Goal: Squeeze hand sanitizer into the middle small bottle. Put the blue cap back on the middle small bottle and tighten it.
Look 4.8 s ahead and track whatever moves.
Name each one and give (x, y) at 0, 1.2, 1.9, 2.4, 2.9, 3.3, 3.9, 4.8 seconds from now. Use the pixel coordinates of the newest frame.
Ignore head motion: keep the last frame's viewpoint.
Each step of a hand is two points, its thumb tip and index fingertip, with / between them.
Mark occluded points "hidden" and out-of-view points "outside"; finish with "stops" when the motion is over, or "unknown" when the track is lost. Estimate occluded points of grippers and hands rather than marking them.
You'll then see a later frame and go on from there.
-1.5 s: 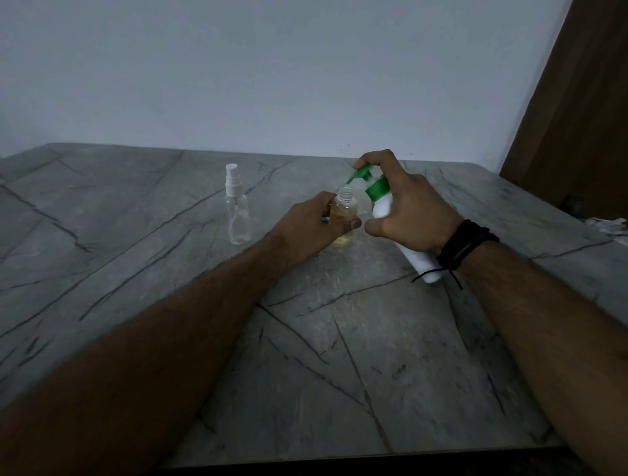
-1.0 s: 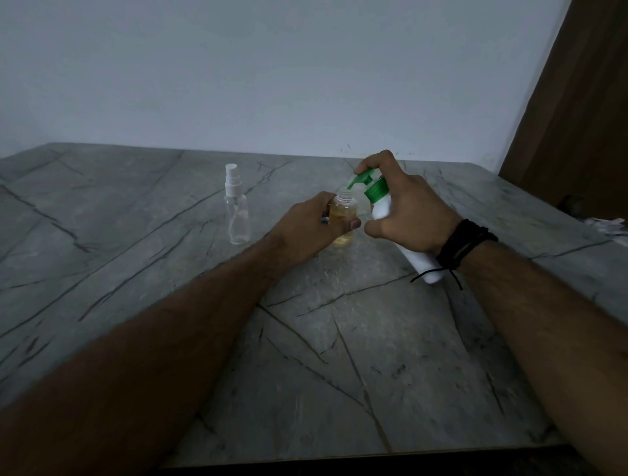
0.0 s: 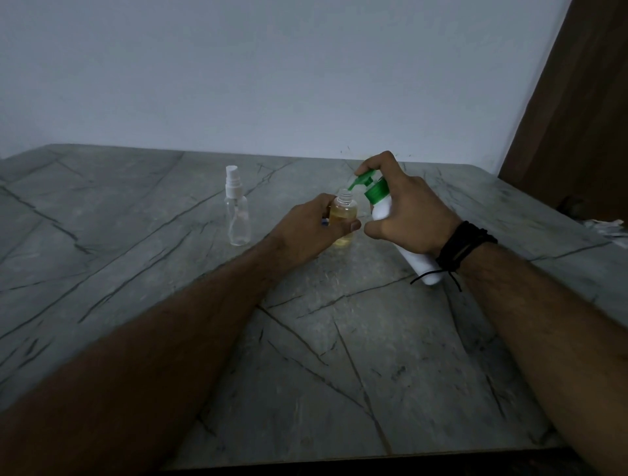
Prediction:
white Dettol bottle with green pump: (398, 232) (398, 230) (398, 230) (398, 231) (398, 230) (398, 229) (398, 230) (403, 209)
left hand: (355, 219)/(341, 200) (355, 219)/(341, 201) (355, 220)/(341, 201) (355, 219)/(342, 200) (356, 219)/(342, 200) (356, 219)/(342, 200) (356, 220)/(342, 200) (354, 206)/(355, 177)
right hand: (365, 226)/(359, 175) (365, 224)/(360, 170) (367, 225)/(361, 172) (366, 225)/(362, 174) (366, 225)/(360, 174) (367, 223)/(361, 172) (367, 223)/(362, 171) (376, 195)/(403, 130)

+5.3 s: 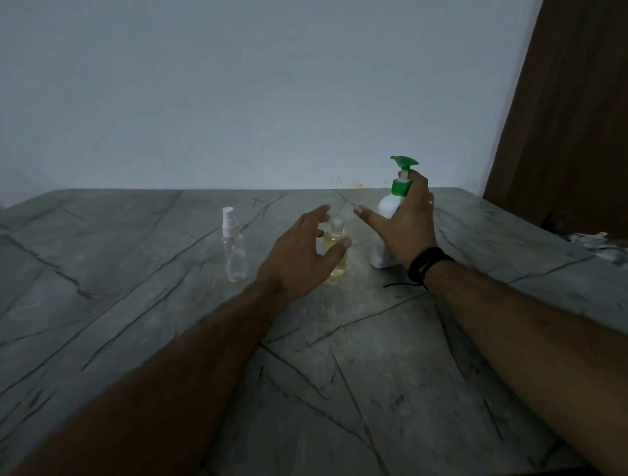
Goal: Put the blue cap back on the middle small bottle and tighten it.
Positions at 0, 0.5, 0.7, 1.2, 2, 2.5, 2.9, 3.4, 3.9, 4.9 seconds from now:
blue spray cap: (319, 256) (319, 256) (319, 258) (317, 221) (311, 138) (324, 166) (347, 209) (342, 213) stops
left hand: (346, 236)/(328, 202) (304, 250)/(314, 237) (313, 251)/(322, 247) (326, 256)/(311, 253) (314, 144)/(303, 131) (324, 169)/(313, 157) (346, 209)/(338, 195) (344, 212)/(334, 210) (352, 216)/(337, 206) (354, 219)/(328, 198)
right hand: (357, 209)/(401, 176) (382, 201)/(429, 171) (375, 211)/(391, 183) (328, 248)/(342, 222) (323, 251)/(343, 221) (321, 252)/(343, 218) (320, 250)/(355, 206) stops

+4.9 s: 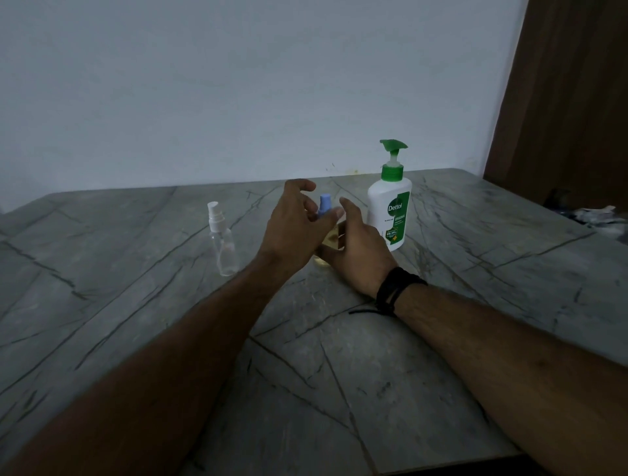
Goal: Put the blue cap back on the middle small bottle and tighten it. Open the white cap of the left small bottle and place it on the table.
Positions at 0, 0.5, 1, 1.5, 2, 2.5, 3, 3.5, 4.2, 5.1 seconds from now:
small clear bottle of yellow liquid: (328, 240) (328, 241) (327, 240) (314, 205) (308, 192) stops
blue spray cap: (325, 204) (325, 205) (325, 207) (313, 180) (306, 168) stops
small clear empty bottle: (224, 252) (224, 252) (224, 252) (224, 252) (224, 252) (224, 252) (224, 252) (224, 252) (309, 236) (311, 236)
white spray cap: (216, 216) (216, 216) (216, 216) (216, 216) (216, 216) (216, 216) (216, 216) (216, 216) (305, 205) (306, 204)
left hand: (340, 206)/(314, 186) (336, 211)/(316, 192) (338, 223)/(322, 208) (327, 206)/(309, 195) (320, 202)/(296, 186) (330, 222)/(307, 207) (303, 282)/(266, 257) (237, 254)/(190, 247) (308, 213)/(307, 199) (312, 210)/(302, 195)
right hand: (310, 241)/(342, 194) (311, 241)/(341, 195) (310, 246)/(342, 195) (312, 241)/(339, 192) (315, 239)/(332, 199) (332, 241)/(331, 232) (327, 254)/(325, 245) (319, 262)/(318, 247) (295, 242)/(302, 228) (292, 244)/(304, 232)

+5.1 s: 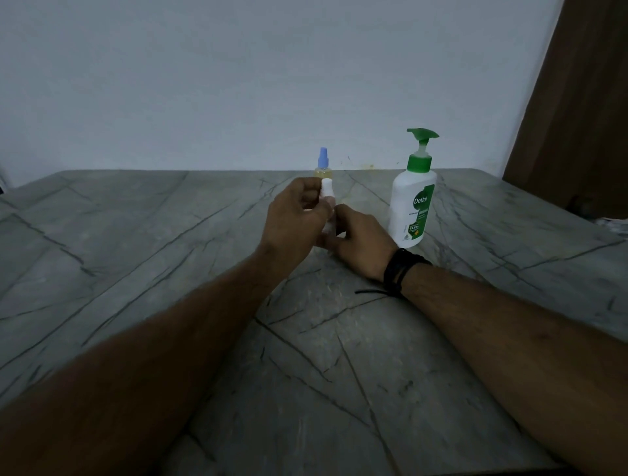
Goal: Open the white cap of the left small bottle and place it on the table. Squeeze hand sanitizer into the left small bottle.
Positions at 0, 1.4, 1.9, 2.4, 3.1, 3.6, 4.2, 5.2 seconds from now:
white Dettol bottle with green pump: (413, 199) (413, 199) (413, 199) (409, 199) (384, 234) stops
white spray cap: (327, 191) (288, 251) (300, 233) (300, 233) hidden hidden hidden hidden
left hand: (332, 199)/(322, 182) (300, 213)/(301, 196) (301, 204)/(300, 192) (338, 235)/(320, 227) stops
right hand: (309, 233)/(321, 222) (303, 240)/(321, 214) (320, 192)/(331, 163) (377, 192)/(429, 117) (351, 239)/(328, 182) (347, 238)/(329, 187) (352, 242)/(326, 183) (351, 237)/(333, 187)

